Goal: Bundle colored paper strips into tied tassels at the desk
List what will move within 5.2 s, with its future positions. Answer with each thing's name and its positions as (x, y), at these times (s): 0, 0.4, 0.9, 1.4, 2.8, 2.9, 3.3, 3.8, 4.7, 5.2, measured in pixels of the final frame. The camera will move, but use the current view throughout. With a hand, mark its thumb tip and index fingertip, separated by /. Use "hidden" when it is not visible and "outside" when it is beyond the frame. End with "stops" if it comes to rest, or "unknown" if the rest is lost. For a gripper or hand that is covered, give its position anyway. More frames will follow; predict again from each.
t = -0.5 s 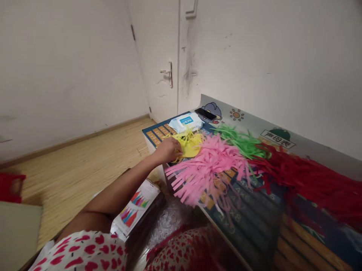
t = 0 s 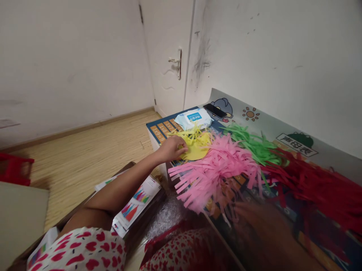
yellow fringed paper sheet: (194, 148) (194, 149) (194, 145) (195, 142) (253, 165) (251, 191) outside outside outside outside
left hand: (189, 151)/(187, 151) (189, 155)/(186, 156) (187, 145)/(185, 146) (191, 147)/(191, 138) (260, 186)/(267, 180) (260, 221)/(274, 213) outside outside (287, 259)/(274, 254) (279, 244)/(264, 240)

